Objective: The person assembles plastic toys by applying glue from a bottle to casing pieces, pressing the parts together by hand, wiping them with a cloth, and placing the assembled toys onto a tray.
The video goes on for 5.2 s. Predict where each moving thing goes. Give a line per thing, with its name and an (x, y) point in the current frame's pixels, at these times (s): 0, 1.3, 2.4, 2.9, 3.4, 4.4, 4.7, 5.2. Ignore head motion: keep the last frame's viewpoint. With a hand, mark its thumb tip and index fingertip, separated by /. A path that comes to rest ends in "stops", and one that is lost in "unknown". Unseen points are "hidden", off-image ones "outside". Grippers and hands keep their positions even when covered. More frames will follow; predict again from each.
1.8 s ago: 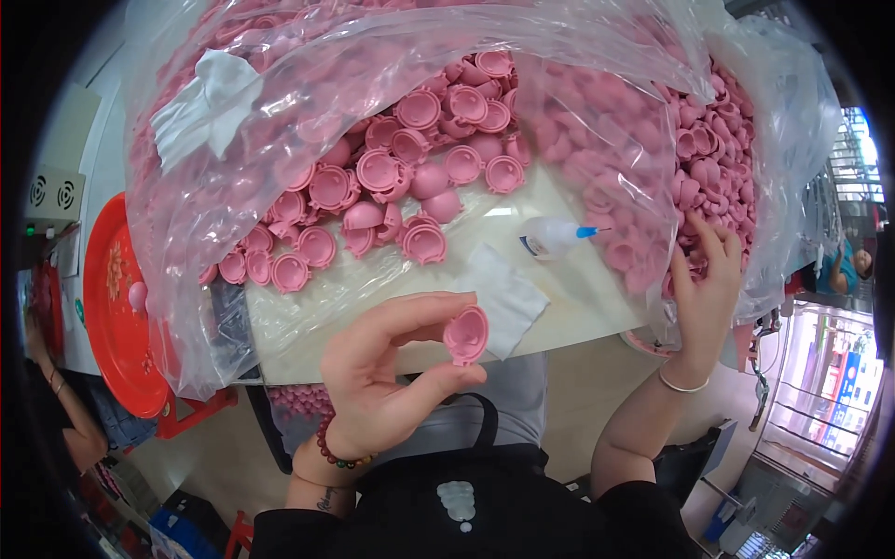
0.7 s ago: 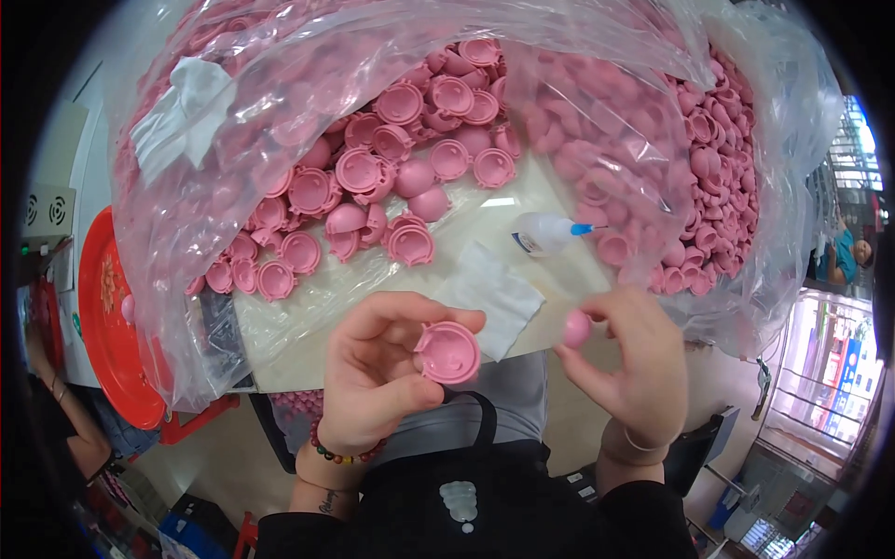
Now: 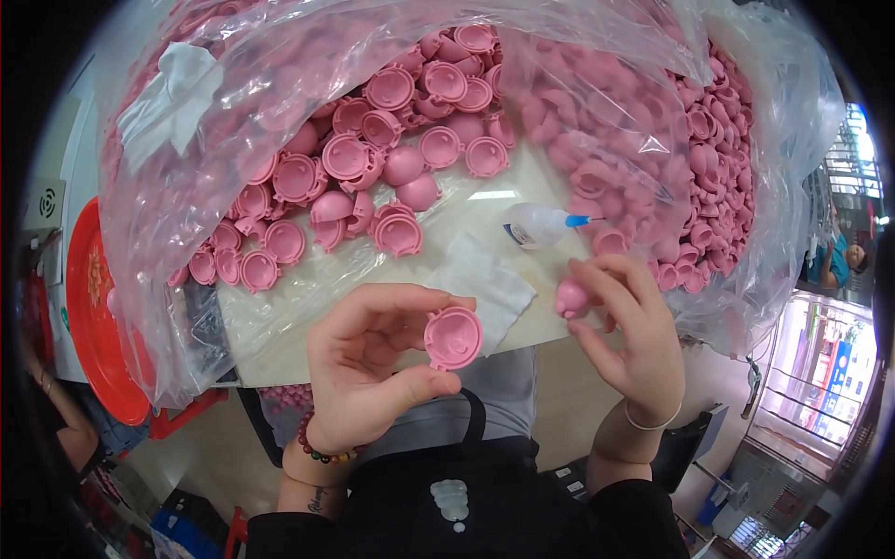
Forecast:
pink toy casing half: (453, 337) (486, 349) (466, 334) (433, 334) (404, 319) (461, 381) (407, 358) (423, 368)
pink domed toy casing half: (572, 298) (505, 346) (472, 333) (425, 317) hidden hidden hidden hidden
white wiping cloth: (487, 286) (487, 286) (487, 286) (487, 286) (487, 286) (487, 286) (483, 291) (443, 334)
left hand: (467, 395)/(428, 290) (492, 397)/(477, 317) (466, 354)/(468, 307) (406, 362)/(455, 284) (352, 342)/(435, 256) (408, 387)/(502, 365) (423, 423)/(389, 317) (455, 391)/(405, 344)
right hand: (583, 316)/(585, 272) (501, 371)/(510, 308) (471, 390)/(482, 299) unknown

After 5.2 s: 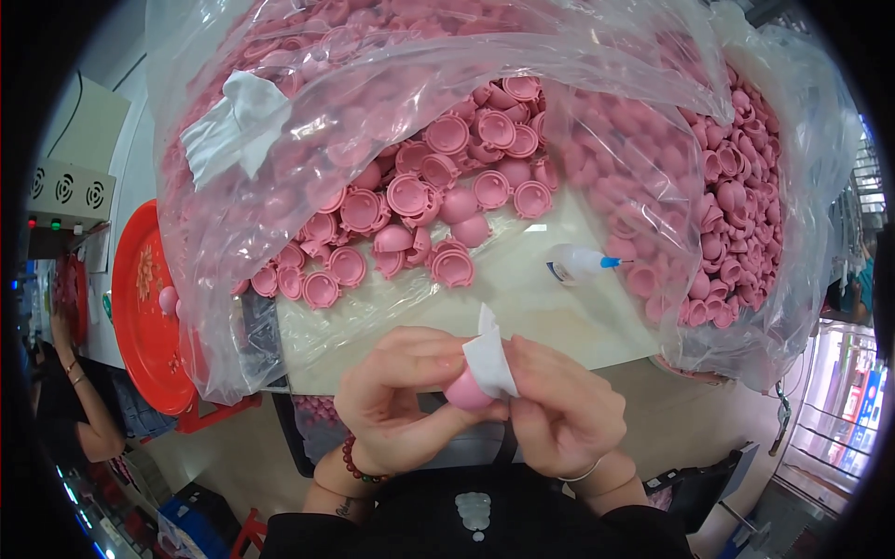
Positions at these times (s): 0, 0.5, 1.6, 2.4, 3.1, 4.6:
pink toy casing half: (468, 387) hidden (468, 390) (507, 407) (496, 410) (489, 386)
white wiping cloth: (488, 358) (470, 361) (515, 329) (515, 341) (518, 346) (491, 331)
left hand: (494, 410)/(455, 364) (474, 386)/(466, 356) (502, 446)/(453, 361) (510, 428)/(513, 390) (500, 430)/(501, 393) (515, 426)/(487, 347)
right hand: (519, 389)/(514, 363) (510, 403)/(489, 388) (527, 360)/(525, 349) (570, 322)/(570, 311) (548, 328)/(551, 310) (510, 392)/(503, 321)

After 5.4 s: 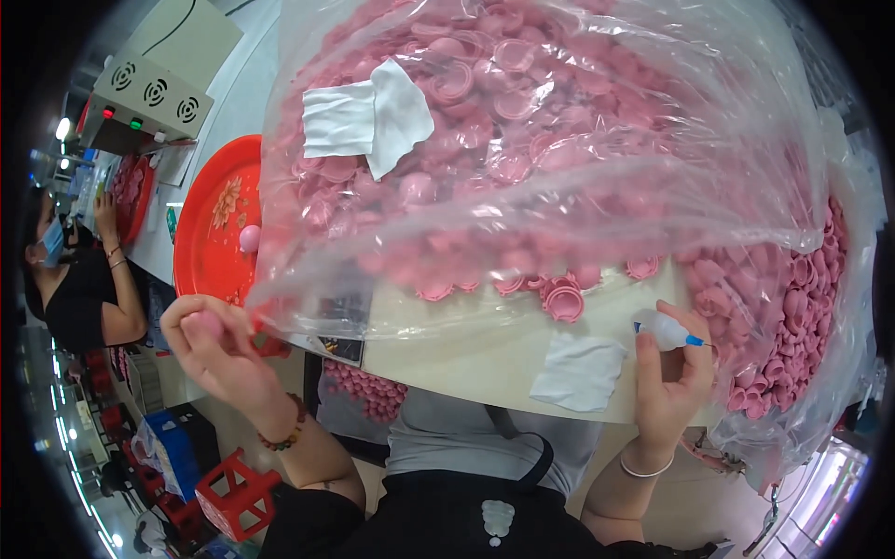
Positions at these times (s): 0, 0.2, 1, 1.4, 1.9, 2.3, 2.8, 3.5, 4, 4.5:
pink toy casing half: (204, 327) (213, 315) (250, 271) (250, 271) (250, 271) (250, 271) (250, 271) hidden hidden hidden
pink toy casing half: (564, 303) (564, 303) (564, 303) (564, 303) (595, 361) (620, 412) (607, 411) (589, 395) stops
glue bottle with blue nozzle: (667, 331) (667, 334) (680, 351) (678, 356) (684, 384) (681, 431) (668, 439) (687, 463) (664, 455) (670, 452)
left hand: (191, 311)/(213, 300) (209, 277)/(212, 265) outside (608, 395)/(582, 379) (563, 343)/(561, 330) (628, 423)/(634, 402) (616, 423)/(631, 398) (584, 423)/(585, 349) (580, 424)/(583, 357) (577, 426)/(593, 367)
right hand: (644, 336)/(668, 310) (647, 339)/(666, 317) (663, 350)/(671, 325) (660, 357)/(671, 332) (679, 394)/(678, 353) (686, 450)/(662, 399) (664, 453)/(655, 401) (692, 515)/(672, 416) (659, 509)/(644, 411) (662, 506)/(653, 408)

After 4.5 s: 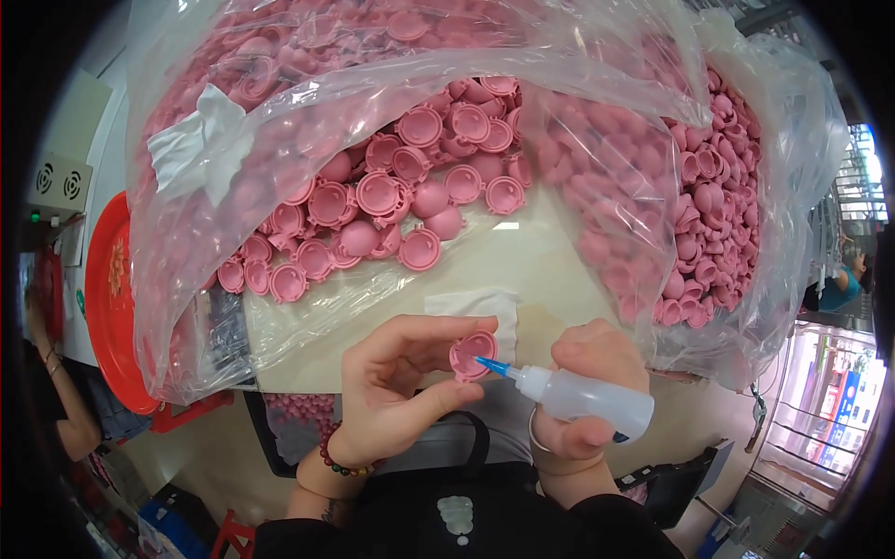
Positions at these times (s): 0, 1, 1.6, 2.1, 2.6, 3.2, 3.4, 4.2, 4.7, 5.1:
pink toy casing half: (473, 355) (455, 350) (454, 357) (431, 357) (437, 357) (428, 348) (432, 354) (458, 354) (464, 363) (467, 368)
pink domed toy casing half: hidden hidden hidden hidden hidden (632, 341) (558, 317) (527, 332) (485, 362) (478, 362)
glue bottle with blue nozzle: (585, 400) (618, 395) (595, 400) (559, 262) (528, 238) stops
left hand: (475, 392)/(467, 324) (469, 389)/(437, 331) (467, 388)/(444, 336) (449, 395)/(410, 325) (448, 393)/(413, 318) (445, 396)/(410, 316) (446, 397)/(412, 321) (467, 392)/(452, 324) (470, 396)/(461, 332) (484, 410)/(478, 325)
right hand: (594, 467)/(553, 351) (656, 442)/(595, 353) (620, 454)/(561, 357) (553, 274)/(583, 227) (701, 293)/(730, 278) (641, 338)/(652, 327) (554, 332)/(546, 308) (537, 348)/(544, 313) (483, 387)/(496, 334) (482, 386)/(496, 361)

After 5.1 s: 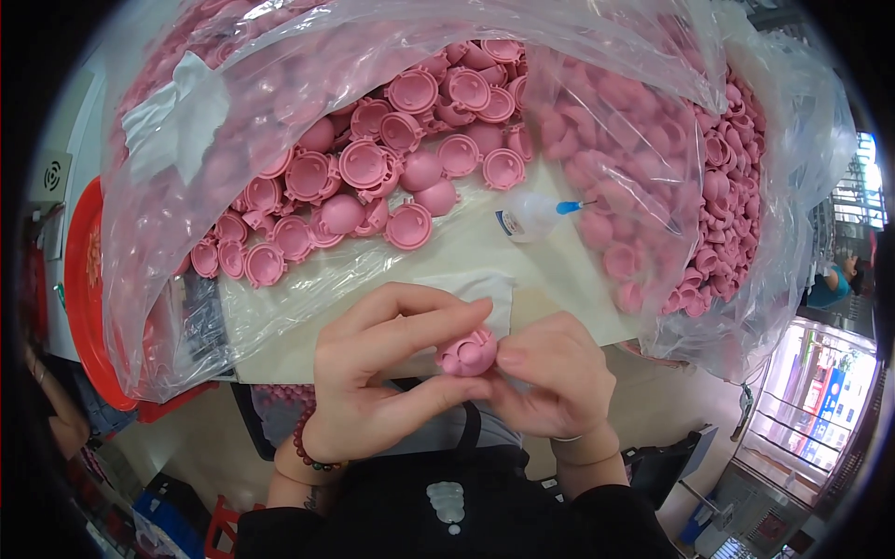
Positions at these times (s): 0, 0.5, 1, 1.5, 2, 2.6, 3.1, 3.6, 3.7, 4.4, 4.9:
pink toy casing half: (463, 358) (490, 375) (484, 373) (423, 331) (412, 336) (443, 354) (430, 344) (78, 345) hidden hidden hidden
pink domed toy casing half: (474, 351) (497, 370) (491, 369) hidden hidden hidden hidden hidden hidden hidden hidden
glue bottle with blue nozzle: (531, 215) (531, 215) (531, 215) (531, 215) (531, 215) (531, 215) (531, 215) (531, 215) (535, 217) (540, 309) (549, 310)
white wiping cloth: (473, 293) (473, 293) (473, 293) (473, 293) (473, 293) (501, 371) (560, 408) (476, 303) (476, 303) (461, 289) (463, 307)
left hand: (480, 402)/(476, 311) (481, 387)/(497, 346) (470, 378)/(493, 344) (387, 334)/(443, 261) (348, 324)/(448, 280) (452, 384)/(403, 329) (437, 367)/(401, 326) (83, 342)/(72, 335) (115, 327)/(107, 310) (459, 371)/(461, 324) (408, 345)/(400, 333)
right hand: (477, 375)/(496, 351) (464, 406)/(480, 318) (456, 406)/(478, 319) (511, 367)/(548, 301) (521, 331)/(548, 285) (495, 392)/(526, 373) (526, 387)/(541, 377) (554, 243)/(592, 196) (533, 242)/(558, 198) (537, 323)/(524, 278) (551, 331)/(535, 286)

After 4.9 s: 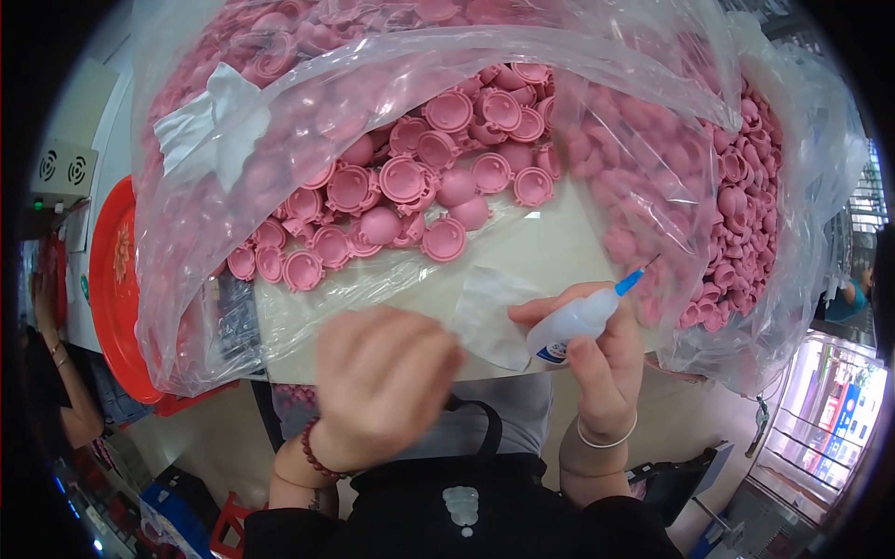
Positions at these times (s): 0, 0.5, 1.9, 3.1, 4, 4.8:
pink toy casing half: (302, 270) (279, 283) (494, 339) (502, 356) (488, 352) (479, 351)
glue bottle with blue nozzle: (576, 321) (595, 331) (625, 337) (625, 398) (647, 398) (611, 408)
left hand: (442, 350)/(436, 338) (298, 273)/(275, 271) (483, 376)/(492, 295) (493, 392)/(486, 306) (481, 382)/(482, 324) (477, 390)/(467, 321)
right hand: (577, 341)/(563, 298) (607, 349)/(577, 299) (651, 362)/(620, 291) (646, 484)/(599, 350) (671, 475)/(626, 355) (639, 483)/(581, 368)

